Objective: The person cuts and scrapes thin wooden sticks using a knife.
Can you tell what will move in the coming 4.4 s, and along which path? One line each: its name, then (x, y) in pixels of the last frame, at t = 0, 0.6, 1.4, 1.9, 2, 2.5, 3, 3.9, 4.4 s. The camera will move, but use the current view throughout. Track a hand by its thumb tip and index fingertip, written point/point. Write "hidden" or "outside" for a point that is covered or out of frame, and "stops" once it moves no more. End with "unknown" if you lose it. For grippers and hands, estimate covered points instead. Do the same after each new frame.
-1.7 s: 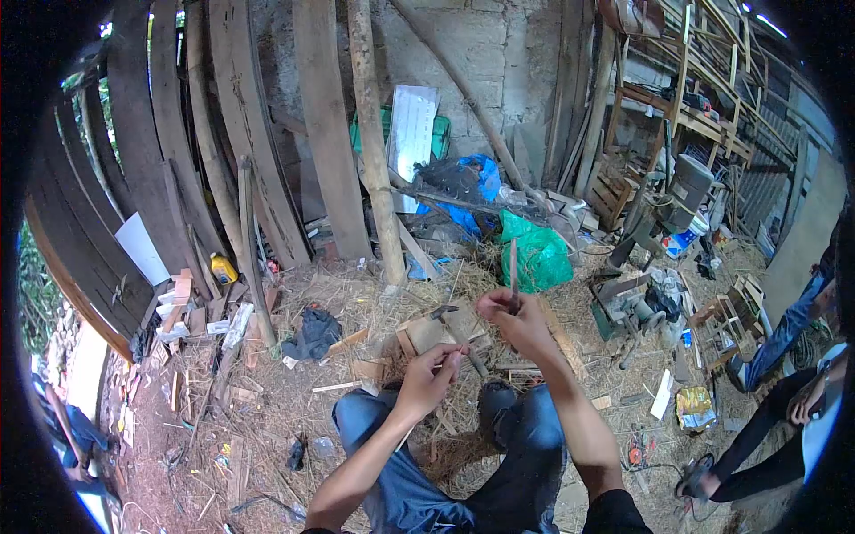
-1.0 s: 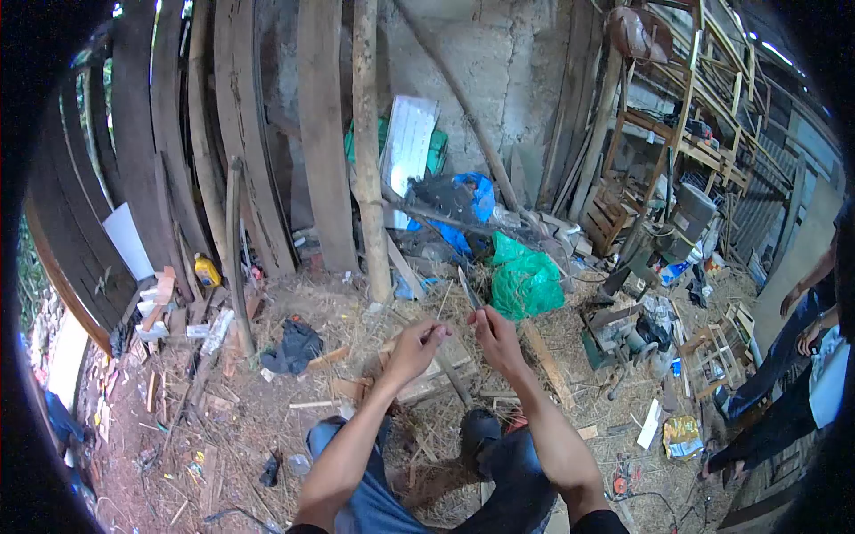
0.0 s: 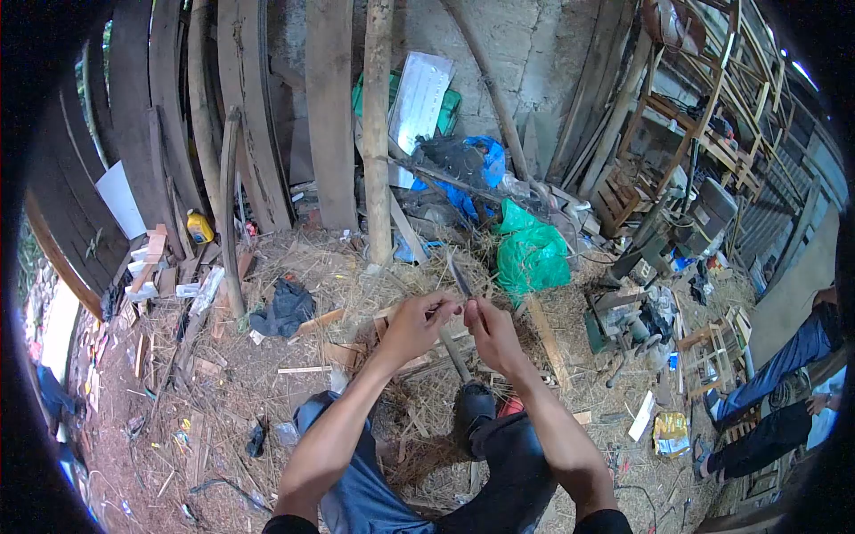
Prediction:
small knife: (466, 292) (517, 266) (474, 284) (483, 282) (495, 271) (505, 270) (489, 274) (469, 278) (470, 297)
thin wooden stick: (464, 303) (477, 298) (464, 296) (468, 299) (467, 302) (465, 301) (464, 302) (460, 299) (441, 304)
left hand: (456, 306)/(454, 307) (458, 318)/(461, 319) (449, 312)/(450, 306) (445, 312)/(447, 308) (449, 312)/(453, 308) (449, 312)/(450, 313) (446, 312)/(449, 313) (450, 303)/(451, 311) (436, 290)/(440, 293)
right hand: (470, 304)/(470, 316) (513, 281)/(500, 289) (476, 300)/(471, 304) (494, 294)/(486, 296) (491, 291)/(485, 299) (500, 286)/(491, 304) (485, 295)/(482, 310) (477, 297)/(476, 304) (456, 319)/(458, 315)

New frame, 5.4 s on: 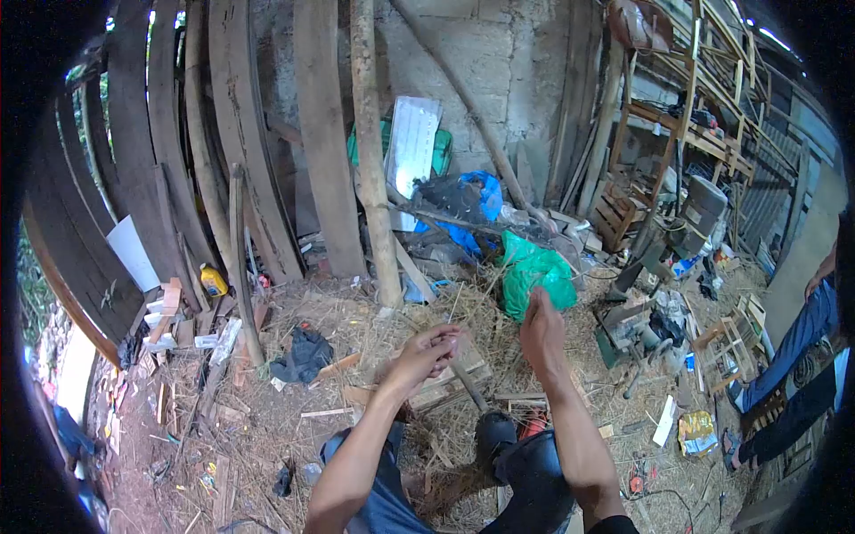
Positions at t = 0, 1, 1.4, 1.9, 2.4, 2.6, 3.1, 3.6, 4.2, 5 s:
small knife: (537, 283) (520, 325) (540, 325) (473, 342) (524, 306) (479, 347) (497, 324) (535, 330) (510, 328) (520, 300)
thin wooden stick: (466, 326) (495, 330) (493, 354) (477, 325) (483, 341) (487, 325) (483, 324) (486, 373) (455, 310) (478, 333)
left hand: (454, 343)/(460, 332) (480, 353)/(487, 343) (474, 372)/(483, 364) (465, 350)/(471, 334) (469, 364)/(476, 346) (472, 350)/(478, 334) (471, 350)/(477, 335) (460, 392)/(470, 375) (443, 337)/(449, 320) (468, 347)/(474, 341)
right hand: (528, 304)/(527, 296) (530, 318)/(537, 334) (550, 331)/(560, 331) (481, 343)/(483, 343) (531, 313)/(532, 325) (495, 341)/(498, 345) (509, 327)/(509, 329) (545, 325)/(550, 335) (499, 326)/(501, 337) (494, 311)/(492, 309)

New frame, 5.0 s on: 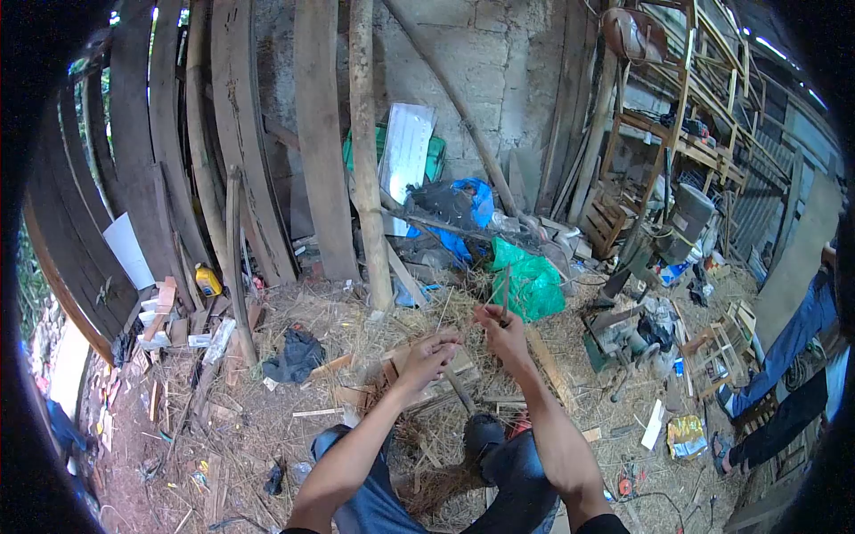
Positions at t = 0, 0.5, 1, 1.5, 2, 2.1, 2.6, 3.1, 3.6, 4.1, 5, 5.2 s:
small knife: (505, 302) (491, 323) (459, 337) (524, 326) (470, 336) (496, 326) (512, 297) (466, 339) (518, 327) (467, 335) (492, 311) (511, 317)
thin wooden stick: (465, 332) (462, 325) (461, 329) (475, 354) (467, 332) (470, 336) (468, 341) (471, 335) (472, 338) (463, 333) stops
left hand: (454, 346)/(460, 340) (451, 341)/(459, 330) (454, 344)/(462, 332) (463, 368)/(470, 357) (457, 349)/(465, 337) (458, 349)/(469, 341) (463, 355)/(470, 343) (465, 343)/(473, 334) (464, 354)/(472, 344) (458, 345)/(465, 333) stops
right hand: (480, 312)/(478, 310) (480, 320)/(479, 323) (475, 329)/(477, 334) (526, 325)/(538, 334) (476, 331)/(480, 337) (498, 327)/(500, 330) (491, 306)/(487, 310) (476, 334)/(481, 334) (528, 324)/(531, 330) (481, 326)/(481, 330) (509, 318)/(512, 326) (518, 315)/(522, 326)

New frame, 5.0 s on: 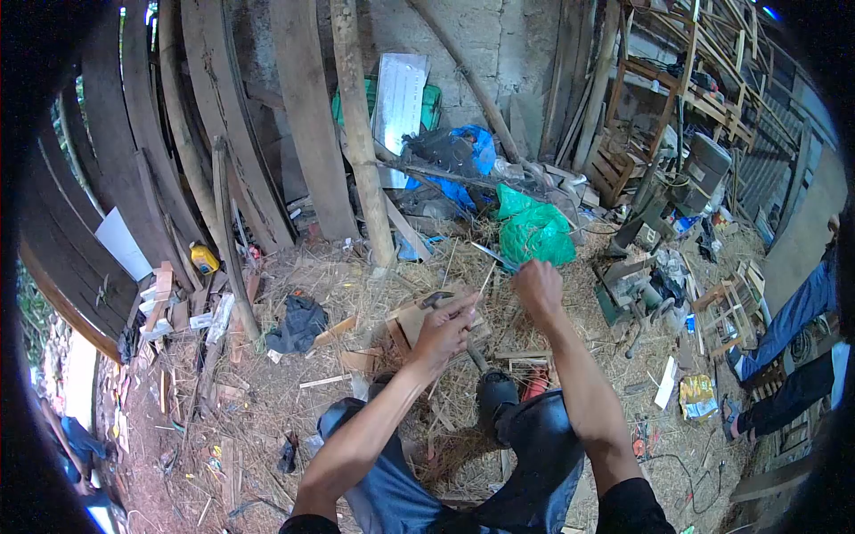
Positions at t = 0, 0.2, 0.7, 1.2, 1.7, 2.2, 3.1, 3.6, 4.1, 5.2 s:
small knife: (504, 263) (525, 269) (495, 283) (523, 253) (475, 290) (489, 288) (523, 243) (517, 274) (515, 267) (498, 266)
thin wooden stick: (478, 296) (477, 289) (478, 297) (474, 294) (470, 289) (478, 286) (480, 287) (479, 283) (490, 295) (488, 282)
right hand: (523, 269)/(526, 279) (532, 267)/(537, 278) (501, 287)/(503, 292) (532, 267)/(536, 275) (490, 283)/(495, 288) (497, 283)/(502, 289) (536, 261)/(539, 267) (521, 272)/(524, 278) (517, 267)/(522, 272) (514, 267)/(511, 268)

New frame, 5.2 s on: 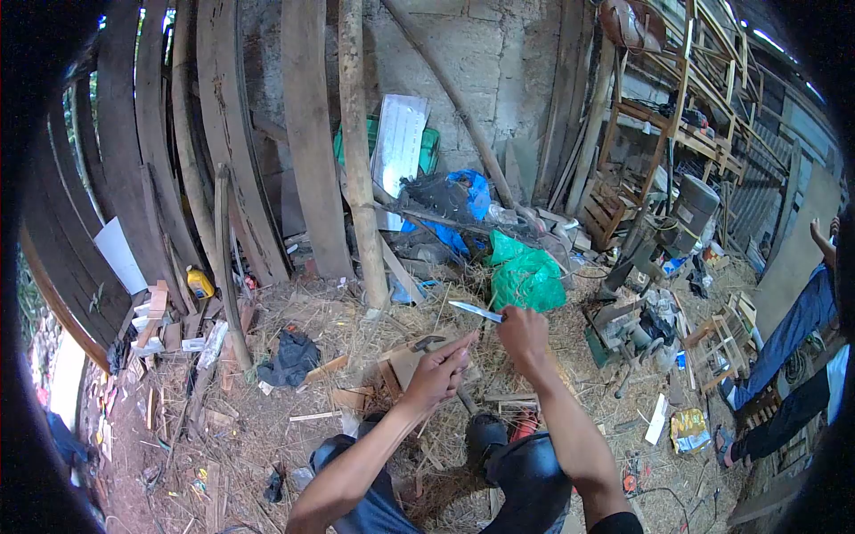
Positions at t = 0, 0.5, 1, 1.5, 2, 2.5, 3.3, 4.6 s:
small knife: (489, 315) (480, 324) (522, 312) (483, 330) (491, 292) (486, 361) (534, 322) (467, 318)
thin wooden stick: (478, 331) (480, 340) (466, 335) (442, 336) (445, 349) (491, 339) (486, 370) (459, 321)
left hand: (466, 352)/(473, 336) (466, 360)/(476, 344) (454, 351)/(467, 342) (425, 317)/(429, 316) (434, 365)/(440, 356) (479, 383)/(483, 370) (484, 391)/(489, 387) (454, 328)/(463, 320)
right hand: (504, 316)/(501, 316) (495, 328)/(494, 327) (521, 316)/(524, 324) (458, 346)/(456, 344) (503, 299)/(495, 290) (496, 365)/(498, 361) (540, 313)/(541, 315) (479, 323)/(487, 331)

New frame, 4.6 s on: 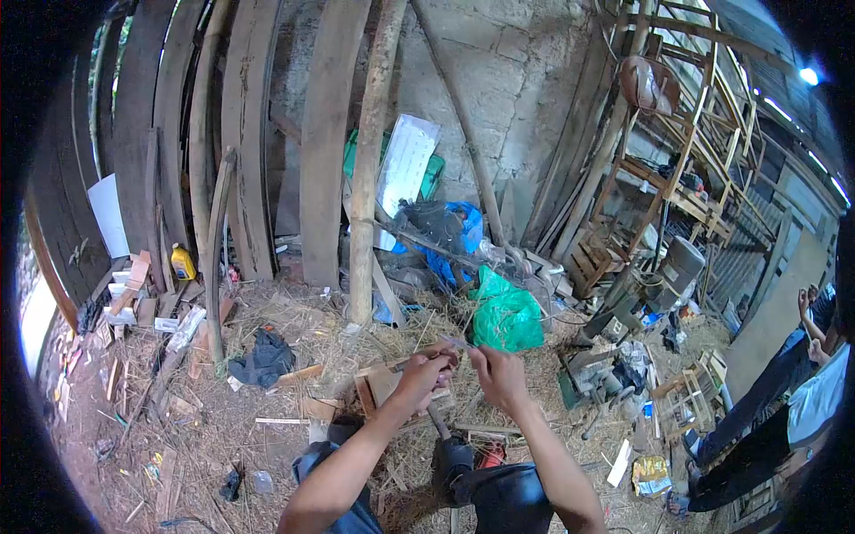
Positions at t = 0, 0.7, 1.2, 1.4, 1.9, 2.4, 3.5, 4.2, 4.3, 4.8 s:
small knife: (464, 346) (467, 345) (476, 340) (472, 356) (508, 334) (477, 371) (509, 325) (467, 359) stops
thin wooden stick: (456, 348) (467, 353) (475, 348) (476, 356) (478, 369) (487, 354) (485, 355) (470, 353) stops
left hand: (450, 355)/(459, 347) (458, 371)/(464, 361) (462, 370)/(470, 362) (460, 375)/(469, 366) (465, 383)/(472, 373) (471, 374)/(477, 356) (466, 382)/(477, 363) (459, 369)/(468, 349) stops
right hand: (476, 353)/(481, 361) (477, 352)/(484, 357) (487, 344)/(495, 355) (486, 354)/(494, 365) (507, 344)/(507, 354) (486, 371)/(493, 376) (515, 330)/(514, 342) (477, 361)/(485, 345) (470, 368)/(484, 349) (474, 362)/(491, 347)

